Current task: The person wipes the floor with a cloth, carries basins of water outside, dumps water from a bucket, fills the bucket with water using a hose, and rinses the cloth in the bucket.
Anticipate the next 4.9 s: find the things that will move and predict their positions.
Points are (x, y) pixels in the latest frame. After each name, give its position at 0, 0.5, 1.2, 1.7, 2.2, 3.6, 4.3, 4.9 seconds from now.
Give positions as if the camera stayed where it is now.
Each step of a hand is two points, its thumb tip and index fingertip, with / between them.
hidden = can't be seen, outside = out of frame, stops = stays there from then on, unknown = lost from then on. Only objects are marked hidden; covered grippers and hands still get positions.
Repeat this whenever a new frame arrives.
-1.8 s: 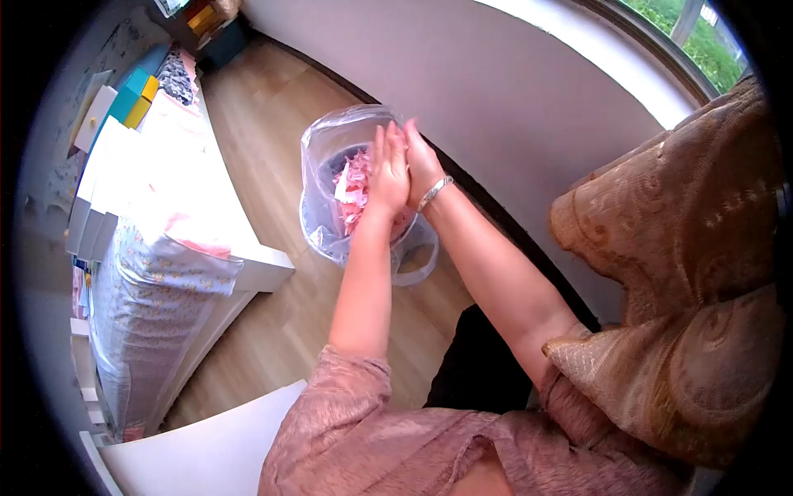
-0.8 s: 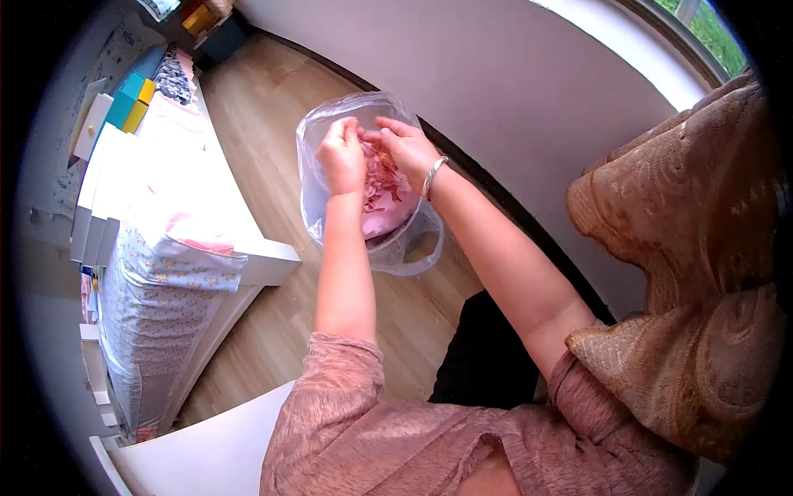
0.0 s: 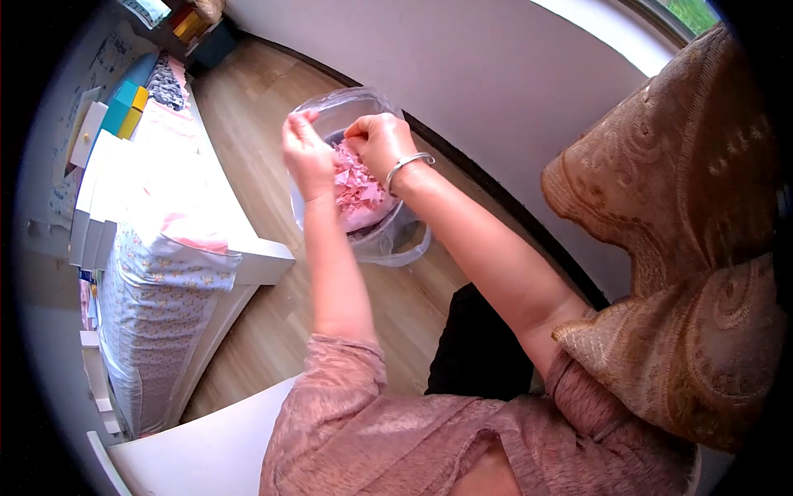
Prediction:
gray cleaning cloth: hidden (543, 299) (497, 329) (481, 322) (526, 294) (612, 365) (634, 418) (644, 458)
left hand: (296, 114)/(310, 111) (393, 250)/(390, 248) (407, 308)/(402, 293) (412, 371)/(410, 361) (415, 367)/(415, 357) (526, 400)/(529, 397) (593, 407)/(589, 404) (606, 455)/(610, 454)
right hand: (354, 138)/(349, 129) (482, 154)/(471, 159) (493, 344)/(494, 322) (479, 325)/(476, 311) (525, 297)/(526, 278) (604, 376)/(595, 369) (619, 421)/(620, 411) (630, 458)/(639, 454)

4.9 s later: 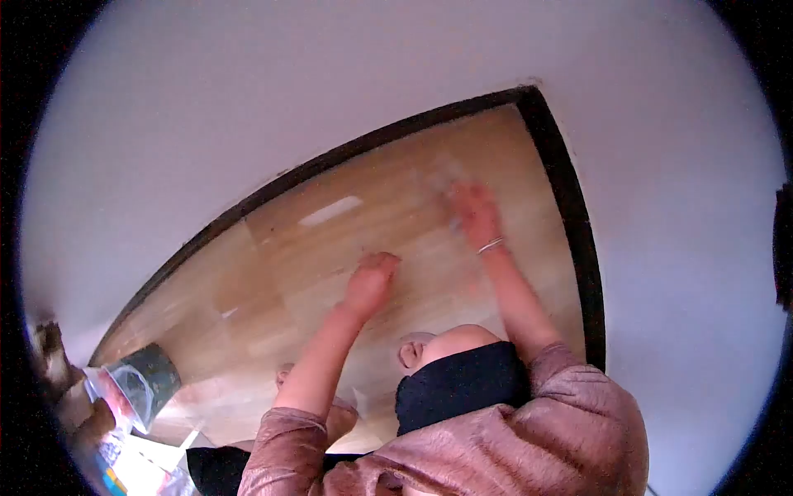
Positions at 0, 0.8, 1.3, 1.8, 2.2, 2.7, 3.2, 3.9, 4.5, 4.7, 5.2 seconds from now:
gray cleaning cloth: (451, 190) (506, 178) (452, 185) (392, 196) (344, 205) (345, 263) (493, 156) (512, 164) (443, 268) (464, 265) (425, 251)
left hand: (387, 275)/(394, 264) (421, 253)/(430, 240) (391, 286)/(398, 276) (387, 293)/(393, 284) (384, 295)/(390, 287) (381, 310)/(382, 306) (398, 284)/(402, 282) (400, 301)/(409, 295) (421, 316)/(429, 310) (417, 321)/(420, 316) (425, 332)/(425, 327)
right hand: (455, 206)/(458, 187) (507, 157)/(515, 138) (520, 119)/(530, 109) (474, 127)/(487, 117) (370, 217)/(352, 201) (353, 273)/(347, 267) (482, 181)/(485, 173) (508, 183)/(513, 166) (437, 285)/(438, 266) (476, 273)/(483, 260) (436, 259)/(442, 245)

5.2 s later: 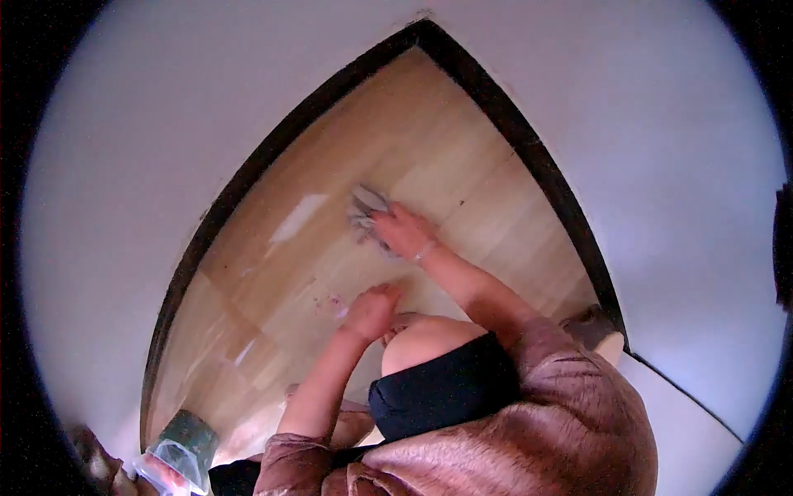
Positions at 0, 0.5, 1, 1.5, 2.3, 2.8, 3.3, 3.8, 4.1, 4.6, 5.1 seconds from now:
gray cleaning cloth: (370, 216) (456, 210) (355, 169) (253, 244) (191, 301) (287, 320) (252, 303) (234, 292) (223, 288) (227, 293) (236, 299)
left hand: (396, 304)/(395, 298) (386, 322)/(391, 312) (355, 330)/(359, 314) (294, 313)/(294, 302) (196, 318)/(190, 310) (296, 338)/(290, 327) (263, 323)/(260, 313) (257, 312)/(248, 300) (246, 306)/(236, 294) (242, 318)/(237, 301) (248, 325)/(245, 312)
right hand: (384, 219)/(386, 203) (447, 241)/(444, 227) (354, 193)/(348, 171) (255, 256)/(245, 241) (202, 293)/(192, 300) (288, 312)/(273, 322) (256, 294)/(255, 293) (241, 284)/(225, 281) (228, 279)/(222, 273) (231, 283)/(221, 275) (235, 288)/(227, 276)

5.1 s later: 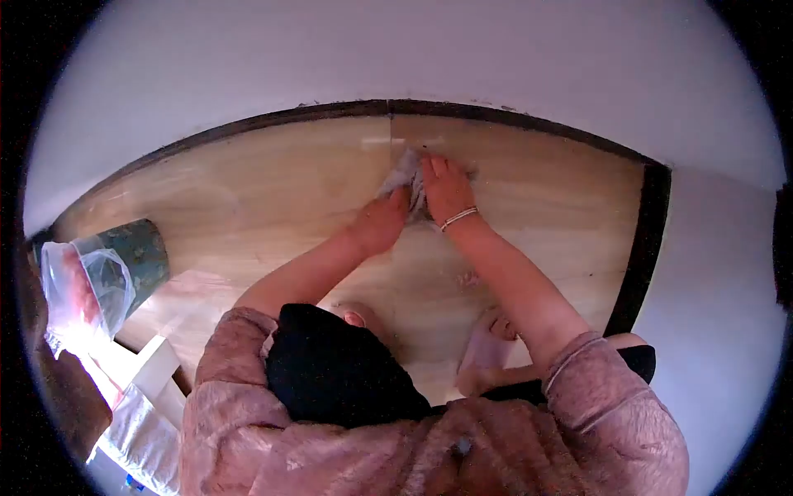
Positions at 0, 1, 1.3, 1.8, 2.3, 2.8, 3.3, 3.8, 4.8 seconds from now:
gray cleaning cloth: (411, 182) (444, 234) (429, 148) (492, 186) (585, 224) (542, 240) (509, 252) (491, 278) (521, 239)
left hand: (395, 215)/(401, 200) (418, 251)/(429, 238) (401, 166)/(416, 148) (462, 195)/(469, 185) (563, 227)/(565, 222) (519, 227)/(523, 225) (463, 268)/(479, 253) (465, 304)/(468, 286) (374, 288)/(375, 286)
right hand: (429, 174)/(429, 155) (473, 245)/(453, 232) (463, 162)/(448, 149) (519, 202)/(502, 189) (602, 242)/(596, 226) (551, 281)/(553, 245) (511, 305)/(519, 255) (477, 317)/(510, 264) (523, 231)/(535, 221)

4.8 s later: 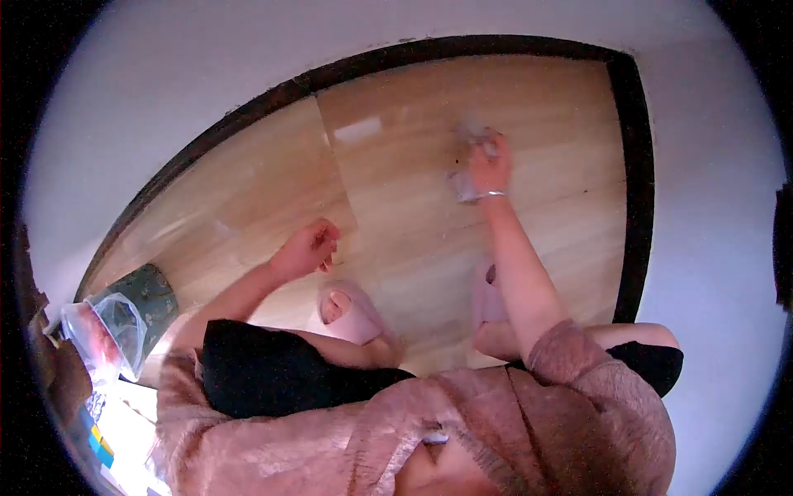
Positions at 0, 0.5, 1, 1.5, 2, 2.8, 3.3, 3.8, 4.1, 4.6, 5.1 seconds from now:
gray cleaning cloth: (472, 159) (417, 199) (340, 156) (320, 215) (233, 232) (299, 334) (201, 283) (336, 402) (255, 344) (274, 387) (383, 409)
left hand: (334, 244)/(335, 242) (349, 252)/(351, 252) (318, 291)/(319, 289) (250, 287)/(253, 287) (244, 340)/(249, 339) (269, 396)/(274, 392) (296, 420)/(301, 418) (318, 434)/(320, 431) (356, 420)/(361, 419) (401, 407)/(403, 406) (417, 419)/(417, 417)
right hand: (469, 149)/(481, 138) (407, 223)/(409, 192) (335, 180)/(334, 156) (321, 234)/(313, 216) (246, 255)/(236, 248) (325, 343)/(304, 343) (203, 290)/(191, 284) (337, 398)/(334, 403) (265, 342)/(261, 345) (287, 385)/(276, 389) (381, 404)/(382, 405)

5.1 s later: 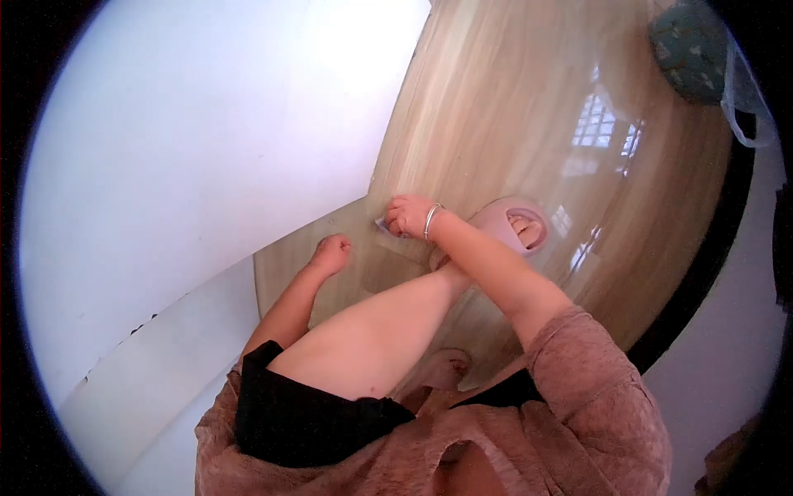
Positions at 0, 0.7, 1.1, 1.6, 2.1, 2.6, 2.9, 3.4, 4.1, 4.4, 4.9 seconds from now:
gray cleaning cloth: (389, 224) (419, 185) (446, 189) (561, 183) (500, 193) (577, 240) (571, 236) (391, 229) (382, 253) (392, 260) (408, 271)
left hand: (345, 246)/(346, 244) (400, 219)/(400, 213) (372, 219)/(372, 220) (430, 236)/(430, 235) (428, 209)/(437, 204) (450, 281)/(462, 280) (411, 293)/(416, 287) (378, 286)/(379, 284) (365, 264)/(370, 250) (352, 278)/(356, 274) (357, 284)/(360, 281)
right hand: (400, 227)/(397, 227) (433, 199)/(422, 188) (440, 209)/(436, 196) (551, 179)/(553, 164) (506, 230)/(497, 213) (563, 256)/(574, 239) (557, 250)/(569, 234) (404, 250)/(397, 241) (398, 278)/(392, 270) (418, 294)/(423, 287) (423, 286)/(416, 277)

